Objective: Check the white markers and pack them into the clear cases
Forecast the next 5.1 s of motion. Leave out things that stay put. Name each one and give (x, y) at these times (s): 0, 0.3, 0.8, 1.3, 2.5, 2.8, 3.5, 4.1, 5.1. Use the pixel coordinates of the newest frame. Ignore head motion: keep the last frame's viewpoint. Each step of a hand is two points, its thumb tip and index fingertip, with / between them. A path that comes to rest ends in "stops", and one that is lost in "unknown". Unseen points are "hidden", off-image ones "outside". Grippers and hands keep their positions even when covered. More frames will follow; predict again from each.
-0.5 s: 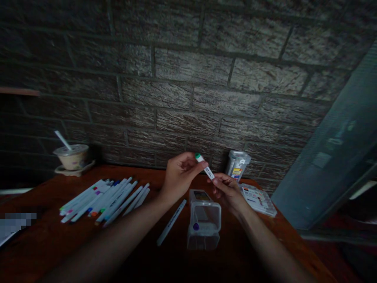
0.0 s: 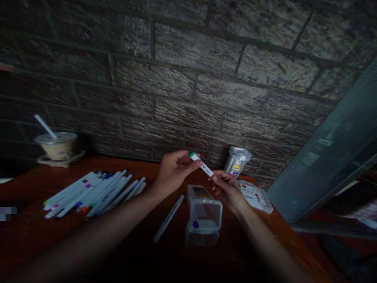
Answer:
white marker with green ends: (203, 166) (207, 173) (209, 171) (208, 165) (206, 168) (202, 155) (212, 167) (206, 181) (207, 182)
left hand: (203, 163)/(201, 160) (203, 172)/(200, 170) (212, 176)/(209, 168) (209, 163)/(199, 162) (207, 174)/(204, 166) (203, 160)/(196, 151) (200, 166)/(203, 159) (202, 168)/(204, 166) (201, 168)/(205, 166)
right hand: (213, 177)/(211, 174) (214, 174)/(215, 173) (218, 174)/(216, 172) (210, 176)/(214, 166) (199, 165)/(191, 156) (206, 159)/(202, 153) (208, 175)/(213, 168) (204, 186)/(201, 173) (210, 196)/(209, 172)

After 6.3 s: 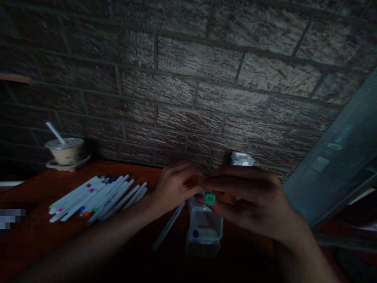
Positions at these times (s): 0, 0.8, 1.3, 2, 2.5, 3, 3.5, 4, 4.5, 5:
white marker with green ends: (208, 194) (218, 166) (230, 184) (242, 256) (211, 247) (204, 234) (200, 229) (200, 228) stops
left hand: (205, 179)/(201, 180) (208, 182)/(205, 176) (207, 184)/(210, 177) (209, 189)/(211, 192) (212, 200)/(209, 209) (212, 202)/(209, 212) (212, 202)/(209, 212) (210, 200)/(206, 210) (211, 199)/(209, 210) (186, 181)/(189, 185)
right hand: (210, 197)/(197, 191) (230, 158)/(232, 151) (243, 192)/(235, 184) outside/(276, 277) (226, 280)/(210, 268) (203, 249)/(200, 243) (201, 241)/(199, 236) (202, 235)/(197, 229) (204, 241)/(199, 225) (229, 166)/(223, 170)

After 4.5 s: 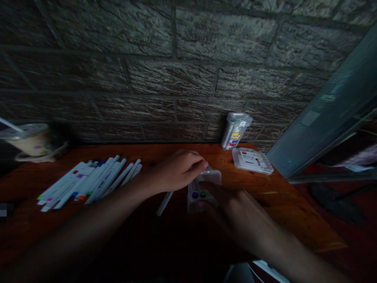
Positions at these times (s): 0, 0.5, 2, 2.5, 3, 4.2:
white marker with red ends: (135, 173) (135, 173) (140, 170) (201, 144) (196, 147) (190, 151)
left hand: (209, 163)/(207, 174) (180, 150)/(184, 154) (150, 157)/(149, 161) (196, 147)/(205, 144) (179, 149)/(183, 146) (177, 151)/(181, 150)
right hand: (205, 201)/(199, 189) (226, 124)/(220, 132) (214, 147)/(210, 149) (219, 137)/(209, 136) (212, 144)/(208, 143) (206, 150)/(205, 147)

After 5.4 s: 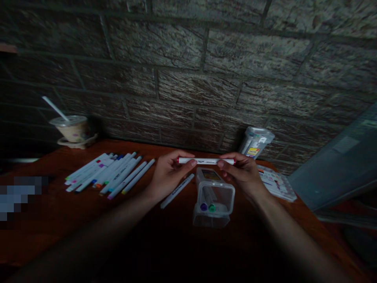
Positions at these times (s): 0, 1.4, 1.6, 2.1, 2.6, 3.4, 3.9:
left hand: (196, 163)/(195, 159) (196, 161)/(195, 154) (194, 159)/(194, 157) (194, 157)/(195, 154) (194, 158)/(194, 156) (185, 153)/(192, 151) (183, 150)/(190, 150)
right hand: (217, 162)/(218, 159) (217, 165)/(219, 157) (218, 162)/(219, 159) (220, 158)/(219, 160) (217, 161)/(219, 158) (225, 155)/(220, 154) (227, 154)/(219, 152)

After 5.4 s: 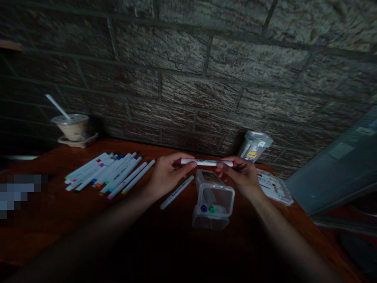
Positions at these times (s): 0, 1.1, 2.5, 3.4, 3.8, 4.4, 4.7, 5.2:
left hand: (196, 165)/(195, 161) (188, 154)/(192, 152) (191, 155)/(193, 153) (197, 163)/(194, 162) (198, 164)/(194, 163) (191, 156)/(192, 154) (188, 153)/(191, 151) (184, 151)/(189, 149)
right hand: (218, 164)/(219, 163) (227, 158)/(222, 156) (225, 158)/(223, 157) (218, 164)/(220, 164) (217, 165)/(220, 163) (222, 160)/(222, 160) (226, 158)/(222, 158) (230, 156)/(222, 154)

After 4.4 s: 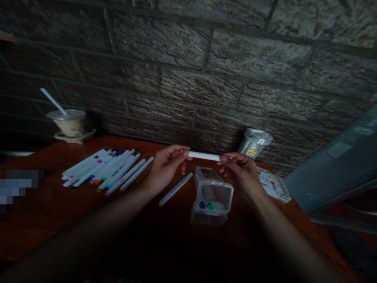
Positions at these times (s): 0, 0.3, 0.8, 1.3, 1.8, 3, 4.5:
left hand: (190, 153)/(191, 151) (187, 150)/(190, 148) (183, 147)/(188, 146) (183, 148)/(189, 147) (191, 154)/(192, 150) (197, 162)/(194, 160) (183, 149)/(189, 148)
right hand: (222, 157)/(221, 157) (225, 155)/(222, 155) (229, 153)/(222, 151) (230, 151)/(223, 150) (223, 156)/(223, 153) (217, 161)/(220, 160) (228, 153)/(220, 153)

